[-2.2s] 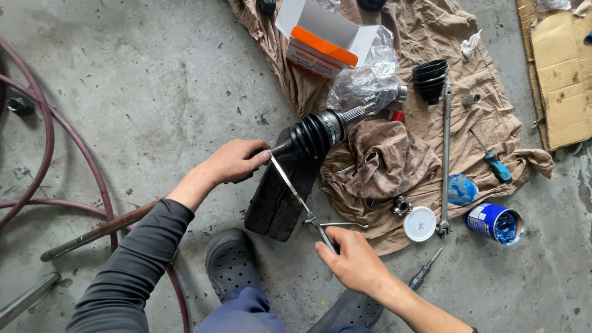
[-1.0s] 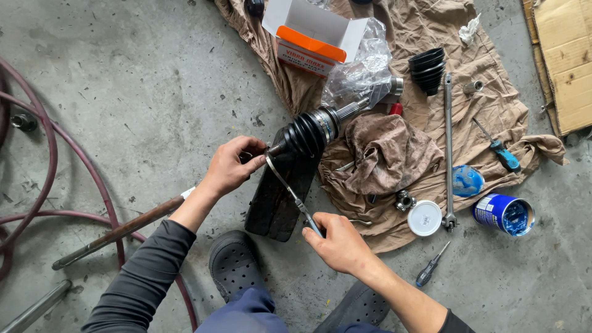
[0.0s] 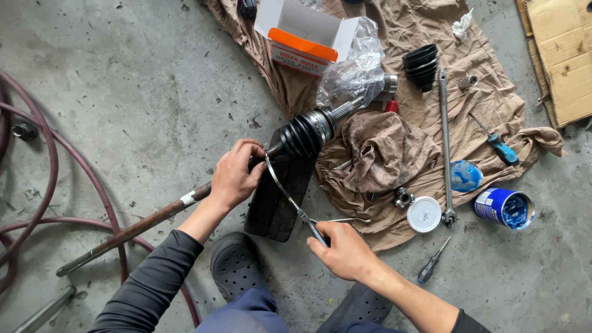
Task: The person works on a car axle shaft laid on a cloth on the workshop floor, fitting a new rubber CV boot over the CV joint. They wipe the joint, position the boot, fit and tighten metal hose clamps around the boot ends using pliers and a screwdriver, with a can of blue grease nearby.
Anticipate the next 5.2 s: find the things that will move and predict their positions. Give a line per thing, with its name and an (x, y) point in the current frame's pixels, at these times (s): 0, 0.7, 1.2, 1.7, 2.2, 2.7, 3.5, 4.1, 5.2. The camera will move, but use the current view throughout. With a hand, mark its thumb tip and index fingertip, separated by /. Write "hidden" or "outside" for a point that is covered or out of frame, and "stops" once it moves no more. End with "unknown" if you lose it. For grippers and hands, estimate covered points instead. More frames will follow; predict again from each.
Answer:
metal boot clamp band: (277, 180) (278, 170) (284, 168) (274, 171) (277, 171) (273, 166) (282, 168) (282, 166) (289, 172)
dark-handled pliers: (314, 230) (312, 215) (315, 213) (311, 210) (310, 211) (310, 213) (309, 217) (306, 210) (317, 225)
left hand: (265, 166)/(259, 155) (272, 165)/(262, 147) (272, 160)/(271, 134) (271, 157)/(271, 135) (271, 156)/(272, 136) (274, 157)/(272, 139) (281, 154)/(269, 140) (281, 153)/(270, 140) (276, 149)/(273, 135)
right hand: (309, 241)/(326, 247) (309, 227)/(322, 234) (307, 224)/(325, 235) (303, 225)/(319, 234) (304, 229)/(306, 227) (303, 230)/(306, 228) (303, 230)/(303, 223) (301, 222)/(306, 224) (314, 233)/(327, 239)

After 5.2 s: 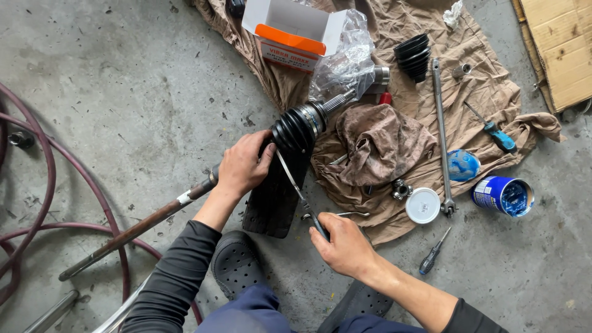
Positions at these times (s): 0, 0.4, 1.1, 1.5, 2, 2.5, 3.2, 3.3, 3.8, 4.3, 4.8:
metal boot clamp band: (286, 169) (287, 170) (264, 161) (275, 164) (282, 174) (284, 179) (284, 172) (284, 171) stops
dark-handled pliers: (314, 220) (318, 225) (277, 190) (286, 210) (311, 230) (326, 238) (352, 231) (357, 236) stops
crumpled stained brown rag: (382, 145) (382, 145) (382, 145) (382, 145) (382, 145) (382, 145) (382, 145) (382, 145) (434, 146) (445, 149) (445, 149)
red-handled banding tool: (386, 98) (386, 98) (386, 98) (386, 98) (386, 98) (386, 98) (386, 98) (386, 98) (386, 98) (386, 98) (397, 122)
right hand: (312, 229)/(326, 235) (314, 234)/(326, 240) (272, 209)/(286, 227) (287, 231)/(300, 246) (306, 243)/(320, 253) (311, 251)/(324, 256) (351, 233)/(360, 223) (350, 227)/(362, 217) (476, 136)/(466, 129) (390, 141)/(378, 123) (392, 128)/(377, 121)

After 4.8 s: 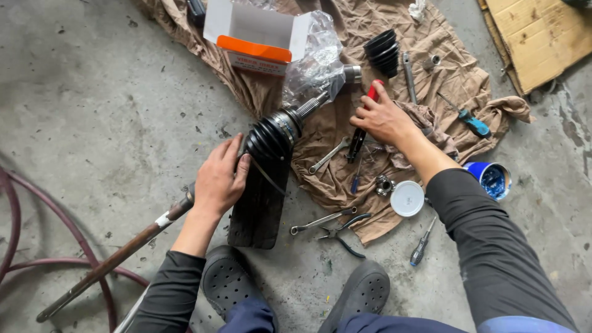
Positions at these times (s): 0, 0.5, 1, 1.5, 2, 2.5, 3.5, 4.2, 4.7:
red-handled banding tool: (364, 122) (330, 188) (293, 222) (302, 247) (296, 241) (292, 236) (356, 226) (381, 238) (383, 227)
small blue screwdriver: (355, 179) (355, 179) (355, 179) (366, 174) (381, 168) (382, 194) hidden (344, 219) (352, 216)
left hand: (249, 156)/(240, 134) (269, 207)/(264, 199) (263, 204)/(260, 193) (305, 232)/(312, 245) (304, 235)/(313, 228) (304, 230)/(312, 215) (323, 214)/(311, 207) (324, 212)/(317, 209) (314, 205)/(315, 210)
right hand: (367, 123)/(352, 118) (342, 196)/(347, 189) (308, 235)/(315, 225) (349, 200)/(344, 183) (367, 172)/(373, 161) (388, 203)/(402, 175) (310, 225)/(316, 203) (323, 219)/(334, 197) (327, 218)/(343, 192)

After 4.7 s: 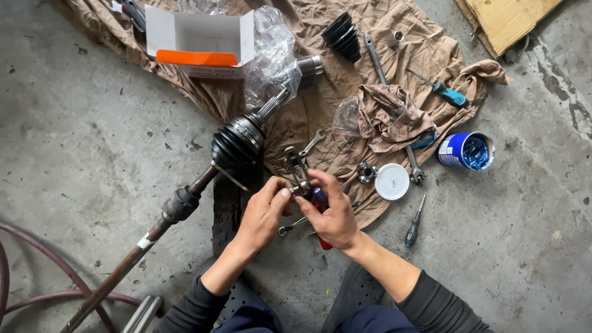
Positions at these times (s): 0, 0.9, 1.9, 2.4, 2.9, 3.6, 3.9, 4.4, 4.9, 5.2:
red-handled banding tool: (307, 192) (335, 180) (304, 188) (294, 197) (291, 202) (292, 198) (294, 200) (290, 211) (283, 233) (287, 232)
small blue screwdriver: (318, 195) (344, 165) (318, 191) (305, 192) (382, 150) (372, 156) (347, 137) (325, 122) (312, 162) (324, 170)
left hand: (284, 191)/(288, 197) (265, 177)/(264, 190) (291, 189)/(289, 186) (273, 184)/(297, 176) (279, 182)/(296, 186) (281, 193)/(294, 191) (284, 198)/(292, 199) (278, 211)/(290, 209) (272, 236)/(285, 219) (279, 244)/(290, 226)
right hand: (298, 202)/(309, 173) (323, 176)/(334, 150) (298, 201)/(305, 170) (287, 204)/(294, 172) (396, 149)/(375, 142) (405, 155)/(371, 156) (379, 115)/(353, 126) (343, 89)/(324, 110) (336, 147)/(311, 164) (342, 163)/(318, 181)

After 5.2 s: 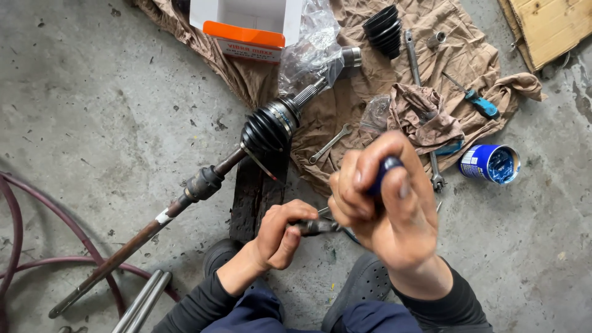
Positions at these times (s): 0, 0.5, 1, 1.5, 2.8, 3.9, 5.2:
metal boot clamp band: (259, 164) (259, 164) (259, 164) (259, 164) (238, 159) (243, 160) (236, 157)
red-handled banding tool: (306, 227) (327, 229) (340, 233) (320, 225) (327, 217) (321, 213) (300, 202)
small blue screwdriver: (382, 175) (353, 102) (349, 113) hidden (345, 225) (340, 222) (319, 211)
left hand: (297, 238)/(309, 220) (320, 203)/(337, 211) (333, 203)/(345, 214) (310, 216)/(319, 217) (278, 178)/(285, 178) (281, 180)/(286, 179) (286, 194)/(282, 180)
right hand: (408, 170)/(367, 184) (359, 74)/(338, 75) (350, 86)/(336, 89) (327, 179)/(327, 186) (326, 233)/(329, 219) (320, 229)/(323, 212) (299, 218)/(304, 208)

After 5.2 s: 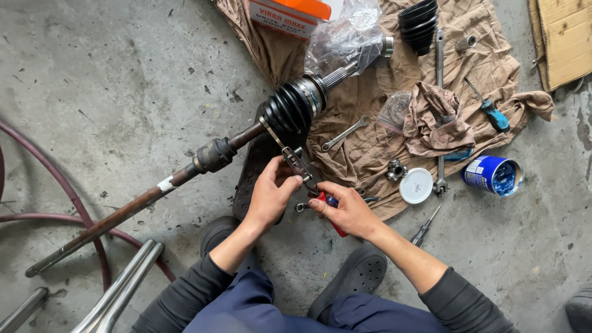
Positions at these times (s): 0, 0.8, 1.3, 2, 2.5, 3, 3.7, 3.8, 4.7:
red-handled banding tool: (313, 188) (318, 188) (315, 187) (318, 178) (319, 173) (314, 172) stops
small blue screwdriver: (330, 200) (335, 195) (331, 192) (335, 187) (330, 176) (326, 173) stops
left hand: (299, 178)/(296, 162) (299, 179)/(299, 179) (301, 184)/(303, 186) (302, 160)/(298, 159) (304, 162)/(302, 165) (304, 163)/(301, 166) (302, 164)/(295, 151) stops
right hand: (310, 204)/(313, 194) (317, 201)/(317, 191) (313, 200)/(311, 189) (318, 195)/(320, 187) (309, 184)/(313, 167) (307, 185)/(309, 171) (309, 188)/(309, 179) stops

